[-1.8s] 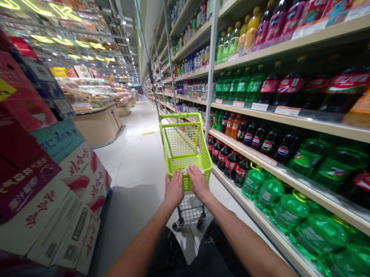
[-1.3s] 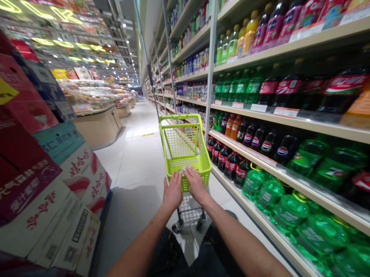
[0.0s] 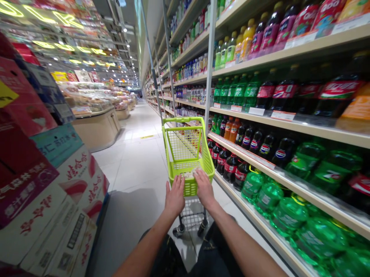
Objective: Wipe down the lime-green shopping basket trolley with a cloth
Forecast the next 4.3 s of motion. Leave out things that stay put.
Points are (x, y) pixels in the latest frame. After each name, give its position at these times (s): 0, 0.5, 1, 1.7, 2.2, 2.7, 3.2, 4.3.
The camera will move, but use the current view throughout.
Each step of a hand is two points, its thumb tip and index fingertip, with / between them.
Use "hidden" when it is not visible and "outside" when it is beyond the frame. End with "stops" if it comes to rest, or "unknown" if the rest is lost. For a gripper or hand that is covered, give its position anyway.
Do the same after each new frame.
lime-green shopping basket trolley: (187, 155) (188, 155) (190, 156) (188, 157) (183, 156) (177, 163) (170, 165) (167, 169)
small white cloth: (197, 171) (207, 168) (204, 169) (204, 170) (209, 171) (212, 172) (209, 176) (203, 166)
left hand: (179, 194)/(183, 178) (180, 196)/(186, 179) (179, 196)/(184, 178) (174, 186)/(176, 182) (191, 195)/(196, 182) (188, 188)/(192, 173) (181, 186)/(183, 170) (170, 185)/(173, 168)
right hand: (201, 182)/(193, 173) (208, 181)/(201, 171) (207, 180)/(200, 172) (207, 181)/(200, 173) (213, 180)/(205, 173) (216, 181)/(207, 175) (213, 186)/(205, 177) (205, 179)/(196, 168)

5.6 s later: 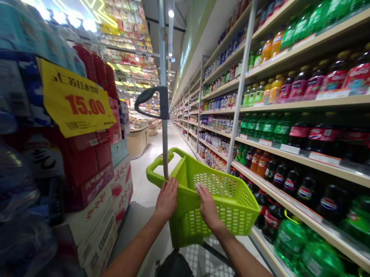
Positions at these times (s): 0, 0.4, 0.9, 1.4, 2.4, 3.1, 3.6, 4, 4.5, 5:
lime-green shopping basket trolley: (199, 196) (201, 195) (201, 194) (199, 190) (198, 188) (196, 189) (195, 188) (196, 189) stops
small white cloth: (199, 186) (173, 175) (196, 183) (211, 187) (236, 196) (240, 199) (246, 222) (238, 219) (231, 223) (218, 214)
left hand: (173, 195)/(178, 182) (159, 193)/(165, 179) (175, 187)/(181, 179) (190, 197)/(193, 185) (210, 210)/(213, 195) (221, 218)/(223, 200) (216, 215)/(217, 197) (212, 219)/(216, 202) (206, 224)/(210, 206) (198, 222)/(201, 204)
right hand: (202, 199)/(194, 186) (176, 190)/(169, 179) (199, 194)/(192, 182) (212, 200)/(204, 188) (241, 211)/(231, 198) (245, 216)/(236, 201) (252, 241)/(242, 223) (243, 236)/(232, 220) (235, 236)/(224, 220) (223, 230)/(213, 217)

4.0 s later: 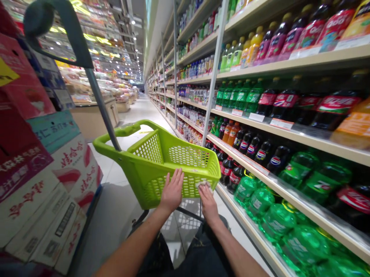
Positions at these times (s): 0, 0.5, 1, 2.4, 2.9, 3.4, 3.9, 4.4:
small white cloth: (203, 185) (196, 189) (184, 184) (151, 164) (138, 161) (130, 171) (156, 174) (180, 182)
left hand: (178, 189)/(183, 173) (172, 194)/(177, 178) (163, 194)/(167, 178) (135, 191)/(136, 173) (122, 191)/(121, 172) (116, 192)/(114, 172) (137, 191)/(139, 172) (162, 192)/(166, 174)
right hand: (207, 197)/(198, 186) (200, 198)/(190, 188) (189, 196)/(179, 187) (153, 182)/(144, 176) (136, 178)/(128, 173) (124, 180)/(116, 177) (154, 182)/(147, 178) (180, 192)/(172, 185)

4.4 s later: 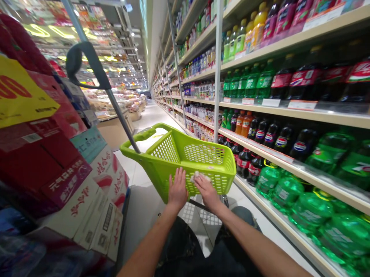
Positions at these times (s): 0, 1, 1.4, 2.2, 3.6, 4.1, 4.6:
small white cloth: (199, 178) (222, 183) (229, 169) (239, 164) (237, 161) (238, 160) (227, 158)
left hand: (183, 188)/(185, 171) (204, 195)/(210, 182) (186, 179)/(188, 163) (196, 184)/(197, 166) unknown
right hand: (201, 186)/(192, 181) (228, 192)/(218, 184) (231, 181)/(224, 168) (241, 175)/(233, 164) (238, 170)/(231, 160) (239, 170)/(232, 161) (233, 170)/(225, 160)

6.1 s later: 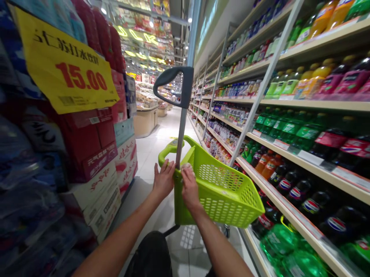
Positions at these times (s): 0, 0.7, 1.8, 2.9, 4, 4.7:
lime-green shopping basket trolley: (209, 185) (214, 183) (213, 181) (211, 177) (209, 175) (208, 175)
small white cloth: (187, 168) (182, 140) (184, 191) (213, 177) (253, 192) (236, 187)
left hand: (170, 176)/(176, 164) (173, 176)/(181, 164) (170, 175)/(176, 161) (204, 191)/(207, 178) (213, 196)/(218, 184) (219, 199)/(224, 187)
right hand: (188, 182)/(182, 170) (186, 151)/(178, 145) (188, 196)/(180, 191) (220, 194)/(213, 182) (250, 203)/(245, 191) (242, 201)/(235, 189)

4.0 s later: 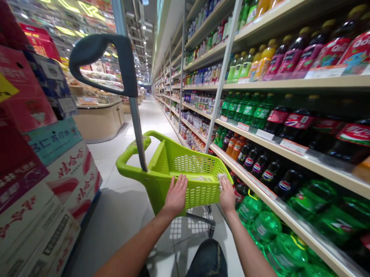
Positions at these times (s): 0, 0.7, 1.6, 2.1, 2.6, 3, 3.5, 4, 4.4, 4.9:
lime-green shopping basket trolley: (178, 172) (177, 173) (178, 177) (180, 176) (179, 172) (178, 171) (170, 168) (159, 171) (151, 170) (150, 171)
small white cloth: (222, 178) (207, 177) (188, 178) (175, 171) (168, 165) (169, 145) (172, 166) (174, 163) (151, 165) (140, 161)
left hand: (183, 195)/(188, 180) (190, 195)/(194, 181) (160, 190)/(164, 176) (139, 173)/(141, 166) (153, 176)/(154, 166) (164, 178)/(163, 171) (172, 178)/(170, 167) (172, 173)/(170, 156) (148, 170)/(152, 156) (138, 164)/(145, 153)
right hand: (220, 190)/(215, 179) (213, 191)/(206, 180) (192, 189)/(185, 177) (180, 182)/(173, 171) (172, 174)/(166, 164) (175, 155)/(164, 153) (181, 174)/(173, 164) (180, 166)/(176, 155) (163, 175)/(168, 158) (169, 172)/(172, 157)

